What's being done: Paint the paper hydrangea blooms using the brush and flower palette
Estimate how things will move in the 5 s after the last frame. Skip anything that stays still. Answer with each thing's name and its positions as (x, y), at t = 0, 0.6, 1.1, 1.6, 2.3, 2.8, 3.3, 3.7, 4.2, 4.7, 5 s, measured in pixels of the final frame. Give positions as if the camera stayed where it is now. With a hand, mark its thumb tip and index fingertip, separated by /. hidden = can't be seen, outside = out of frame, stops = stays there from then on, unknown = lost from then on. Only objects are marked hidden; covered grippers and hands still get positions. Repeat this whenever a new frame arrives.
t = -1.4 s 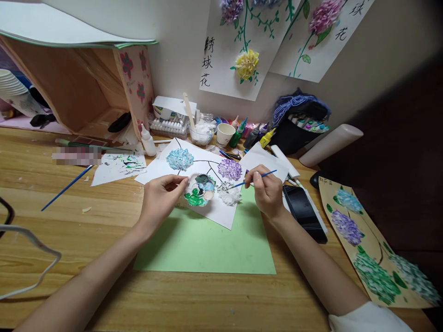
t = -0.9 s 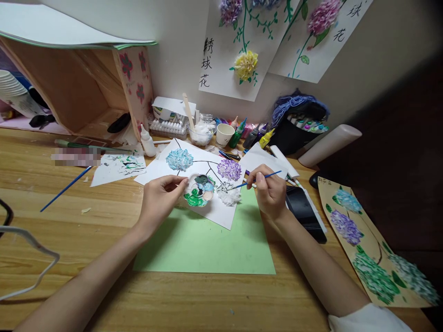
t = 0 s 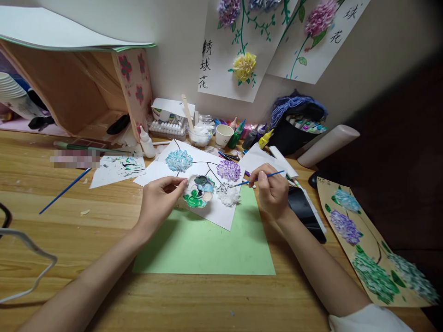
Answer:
flower-shaped paint palette: (199, 192) (199, 192) (199, 192) (199, 193) (200, 192) (199, 192) (200, 188) (218, 187) (216, 190) (225, 198) (228, 194)
blue paintbrush: (255, 180) (250, 182) (255, 181) (260, 188) (268, 176) (256, 178) (282, 167) (285, 187) (268, 204) (265, 183) (265, 182)
left hand: (189, 182)/(188, 182) (190, 183)/(188, 182) (189, 183)/(188, 182) (190, 183)/(189, 183) (190, 183)/(188, 183) (190, 183)/(187, 182) (191, 178)/(188, 178) (213, 173)/(208, 175) (212, 175)/(209, 178) (222, 180)/(217, 184) (222, 179)/(217, 181)
right hand: (260, 172)/(252, 186) (255, 174)/(247, 187) (257, 174)/(248, 187) (257, 185)/(243, 190) (273, 168)/(260, 183) (261, 169)/(250, 183) (293, 163)/(271, 166) (290, 188)/(276, 187) (268, 207)/(256, 203) (254, 200)/(253, 183) (239, 226)/(256, 177)

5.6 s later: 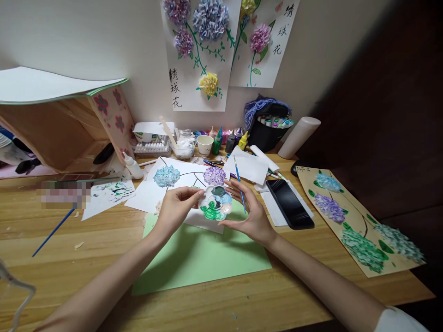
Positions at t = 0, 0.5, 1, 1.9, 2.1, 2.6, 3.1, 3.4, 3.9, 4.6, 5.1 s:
flower-shaped paint palette: (216, 204) (216, 204) (223, 199) (239, 185) (238, 186) (245, 175) (248, 173) (247, 173) (248, 173) (242, 181) (244, 177)
blue paintbrush: (240, 184) (237, 186) (245, 182) (261, 172) (260, 172) (268, 164) (272, 164) (271, 163) (271, 164) (263, 171) (265, 168)
small white squeeze bottle: (133, 166) (133, 166) (133, 166) (128, 161) (132, 147) (220, 110) (227, 134) (225, 139) (223, 145) stops
left hand: (208, 191)/(205, 195) (208, 192)/(206, 196) (179, 176)/(187, 184) (136, 164)/(130, 165) (139, 151)/(134, 150) (225, 120)/(221, 115) (227, 140)/(225, 131) (224, 143)/(226, 136) (225, 146)/(227, 134) (127, 167)/(132, 175) (128, 209)/(132, 207)
right hand: (220, 225)/(232, 181) (219, 228)/(228, 183) (225, 218)/(237, 180) (237, 201)/(253, 169) (236, 201)/(252, 169) (243, 189)/(260, 162) (247, 186)/(264, 160) (246, 187)/(263, 161) (247, 187)/(263, 161) (242, 194)/(255, 169) (240, 190)/(258, 165)

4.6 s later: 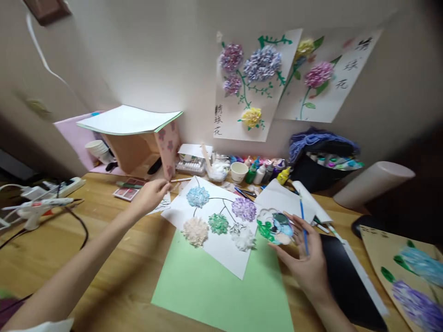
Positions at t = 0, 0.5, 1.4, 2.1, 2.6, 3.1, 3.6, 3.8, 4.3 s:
flower-shaped paint palette: (275, 227) (277, 225) (282, 227) (287, 224) (266, 230) (246, 235) (206, 243) (204, 247) (202, 250)
blue paintbrush: (304, 224) (307, 224) (311, 226) (317, 226) (292, 225) (269, 228) (230, 229) (225, 230) (223, 232)
white sheet with paper hydrangeas: (215, 221) (215, 221) (215, 221) (215, 223) (201, 222) (198, 217) (189, 224) stops
left hand: (170, 186)/(172, 193) (164, 218)/(166, 216) (172, 221)/(166, 221) (168, 212)/(165, 208) (164, 196)/(165, 194) (156, 194)/(156, 192) (189, 241)/(210, 229) (186, 232)/(211, 230) (188, 232)/(216, 238)
right hand: (272, 243)/(294, 218) (270, 239)/(298, 215) (276, 242)/(301, 218) (283, 239)/(309, 217) (262, 247)/(284, 221) (244, 251)/(260, 224) (207, 264)/(221, 230) (205, 270)/(217, 234) (203, 276)/(214, 235)

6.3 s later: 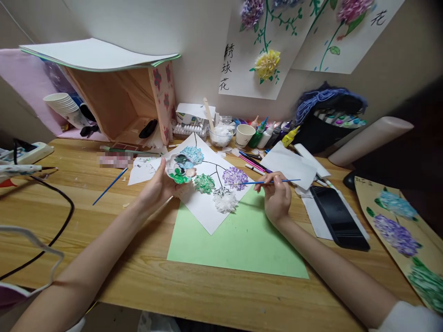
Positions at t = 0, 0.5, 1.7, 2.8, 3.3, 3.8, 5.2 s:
flower-shaped paint palette: (181, 169) (187, 175) (186, 174) (185, 173) (185, 173) (185, 173) (192, 178)
blue paintbrush: (267, 183) (252, 185) (255, 185) (255, 186) (258, 185) (257, 186) (275, 180)
left hand: (166, 157)/(184, 154) (172, 163)/(190, 160) (170, 162)/(187, 158) (168, 159)/(188, 157) (169, 160)/(187, 157) (169, 160)/(187, 158) (179, 166)/(194, 161)
right hand: (274, 174)/(266, 182) (265, 176)/(261, 183) (263, 178)/(260, 184) (267, 177)/(260, 184) (268, 177)/(262, 185) (267, 178)/(261, 186) (288, 168)/(275, 180)

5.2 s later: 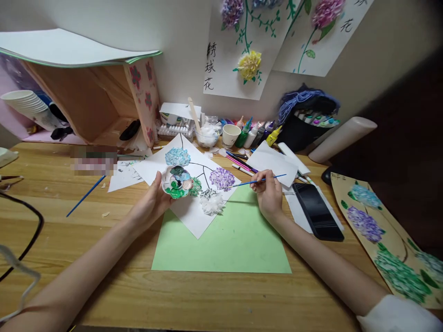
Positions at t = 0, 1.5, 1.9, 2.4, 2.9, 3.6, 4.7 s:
flower-shaped paint palette: (177, 183) (197, 163) (198, 164) (197, 164) (198, 164) (209, 178) (193, 159)
blue paintbrush: (259, 181) (252, 189) (252, 190) (252, 192) (253, 191) (254, 189) (252, 193)
left hand: (162, 171)/(179, 165) (183, 150)/(199, 148) (184, 150)/(201, 150) (185, 150)/(200, 149) (185, 150)/(200, 149) (202, 163)/(215, 164) (182, 144)/(197, 146)
right hand: (270, 169)/(259, 180) (257, 184)/(243, 188) (260, 184)/(245, 188) (263, 187)/(247, 192) (264, 185)/(250, 193) (260, 198)/(247, 189) (257, 190)/(248, 195)

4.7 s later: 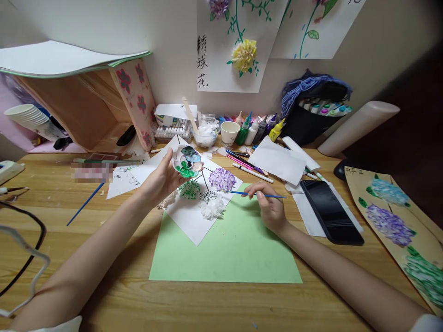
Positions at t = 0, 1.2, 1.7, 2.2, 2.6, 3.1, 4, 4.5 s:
flower-shaped paint palette: (187, 161) (184, 159) (172, 149) (169, 148) (170, 148) (176, 154) (181, 158) (175, 154)
blue paintbrush: (252, 195) (252, 193) (235, 167) (227, 166) (227, 165) (246, 151) (263, 147) (226, 165)
left hand: (173, 147)/(192, 147) (169, 144)/(190, 145) (154, 132)/(176, 133) (154, 133)/(175, 129) (154, 133)/(175, 129) (162, 138)/(182, 139) (167, 142)/(187, 143) (160, 138)/(179, 139)
right hand: (257, 191)/(249, 198) (259, 189)/(248, 195) (238, 156)/(233, 175) (228, 151)/(227, 170) (228, 151)/(228, 168) (248, 140)/(238, 158) (272, 138)/(249, 154) (226, 155)/(222, 173)

